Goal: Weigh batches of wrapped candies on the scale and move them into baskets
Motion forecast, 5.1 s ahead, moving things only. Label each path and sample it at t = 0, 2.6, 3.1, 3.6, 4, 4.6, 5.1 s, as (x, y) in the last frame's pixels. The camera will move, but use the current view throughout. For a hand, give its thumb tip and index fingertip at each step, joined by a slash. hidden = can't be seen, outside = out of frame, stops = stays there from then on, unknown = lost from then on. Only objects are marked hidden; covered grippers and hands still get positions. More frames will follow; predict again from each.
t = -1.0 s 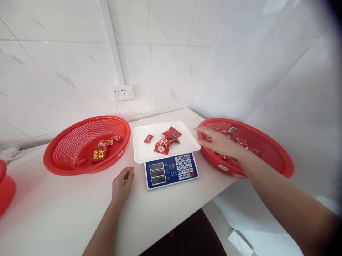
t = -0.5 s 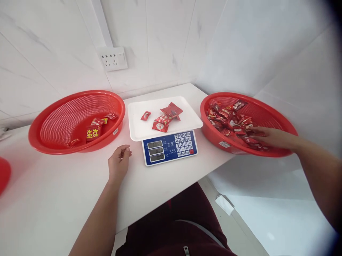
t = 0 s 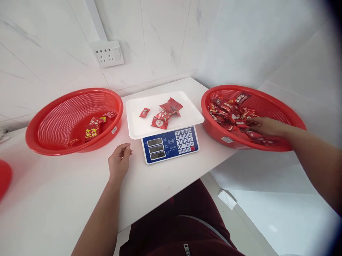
red plastic basket: (75, 120) hidden hidden outside stops
right hand: (246, 124)/(248, 122) (193, 163)/(188, 163) (193, 163)/(187, 162) (193, 164)/(188, 162) (193, 164)/(188, 162) (191, 149)/(185, 146) (167, 116)/(160, 114)

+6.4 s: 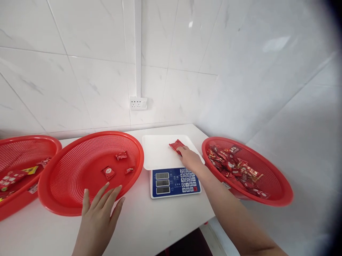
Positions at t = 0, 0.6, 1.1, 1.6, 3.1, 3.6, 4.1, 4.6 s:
large red and yellow packet: (177, 146) (174, 145) (158, 162) (139, 184) (104, 175) stops
left hand: (121, 201)/(120, 189) (108, 208)/(115, 200) (136, 197)/(127, 173) (126, 174)/(128, 177) (165, 191)/(163, 173) (157, 176)/(150, 167) (152, 177)/(148, 170) (150, 178)/(152, 170)
right hand: (182, 156)/(177, 153) (171, 149)/(171, 140) (169, 156)/(162, 151) (163, 171)/(158, 175) (233, 178)/(226, 164) (229, 161)/(223, 158) (220, 152)/(216, 149) (202, 130)/(202, 130)

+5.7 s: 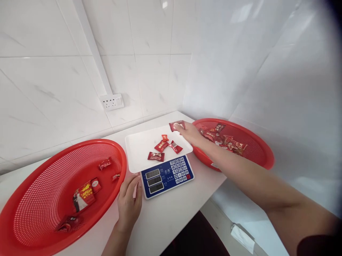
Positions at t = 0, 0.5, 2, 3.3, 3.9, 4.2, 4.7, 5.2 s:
maroon square packet with white label: (177, 126) (221, 133) (212, 137) (168, 150) (158, 148) stops
right hand: (175, 125)/(173, 127) (220, 140)/(216, 131) (219, 141)/(219, 142) (178, 143)/(177, 145) (165, 148)/(160, 143) (160, 156)/(156, 147) (217, 142)/(218, 129) (223, 150)/(218, 144)

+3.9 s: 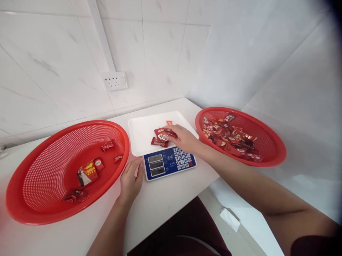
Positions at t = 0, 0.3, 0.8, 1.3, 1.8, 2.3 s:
right hand: (169, 135)/(164, 129) (164, 143)/(160, 133) (227, 132)/(229, 119) (231, 141)/(226, 136) (228, 156)/(217, 154) (218, 148)/(213, 141)

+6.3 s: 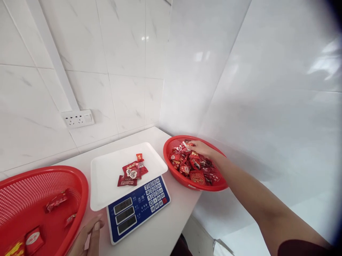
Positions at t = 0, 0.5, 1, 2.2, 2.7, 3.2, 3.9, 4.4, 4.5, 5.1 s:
orange and white candy bar: (186, 145) (188, 145) (182, 146) (147, 175) stops
red packet with gold label: hidden hidden hidden (187, 207) outside (150, 248) (148, 185) (136, 169) stops
left hand: (99, 228)/(100, 222) (97, 229)/(100, 219) (97, 229)/(100, 219) (105, 236)/(110, 224) outside (148, 250)/(151, 245) (135, 242)/(137, 228) (131, 242)/(134, 232) (128, 242)/(131, 234) (135, 246)/(137, 245)
right hand: (186, 146)/(186, 148) (185, 146)/(186, 147) (181, 148)/(181, 148) (170, 185)/(169, 176) (150, 224)/(148, 220) (148, 238)/(152, 247) (150, 188)/(149, 183) (157, 184)/(155, 180) (164, 194)/(164, 192) (164, 215)/(162, 210)

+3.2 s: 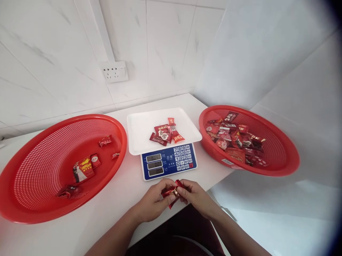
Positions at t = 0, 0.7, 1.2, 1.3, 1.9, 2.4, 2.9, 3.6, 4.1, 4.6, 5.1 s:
red plastic basket: hidden hidden hidden hidden hidden hidden hidden (11, 204) (11, 204) (11, 204) (16, 194)
red packet with gold label: (175, 193) (178, 147) (167, 130) stops
left hand: (176, 195)/(178, 192) (165, 186)/(166, 176) (161, 184)/(163, 178) (159, 183)/(161, 179) (164, 188)/(166, 188) (164, 187)/(166, 187) (164, 187)/(167, 187) (164, 187)/(166, 187) (162, 185)/(165, 186) (148, 178)/(151, 172) (93, 168)/(81, 159)
right hand: (176, 187)/(178, 194) (183, 150)/(181, 145) (191, 147)/(187, 144) (196, 159)/(194, 157) (191, 175)/(188, 171) (191, 176)/(188, 170) (191, 175)/(188, 170) (191, 175)/(188, 170) (191, 175)/(188, 170) (190, 176)/(187, 171) (193, 174)/(190, 170)

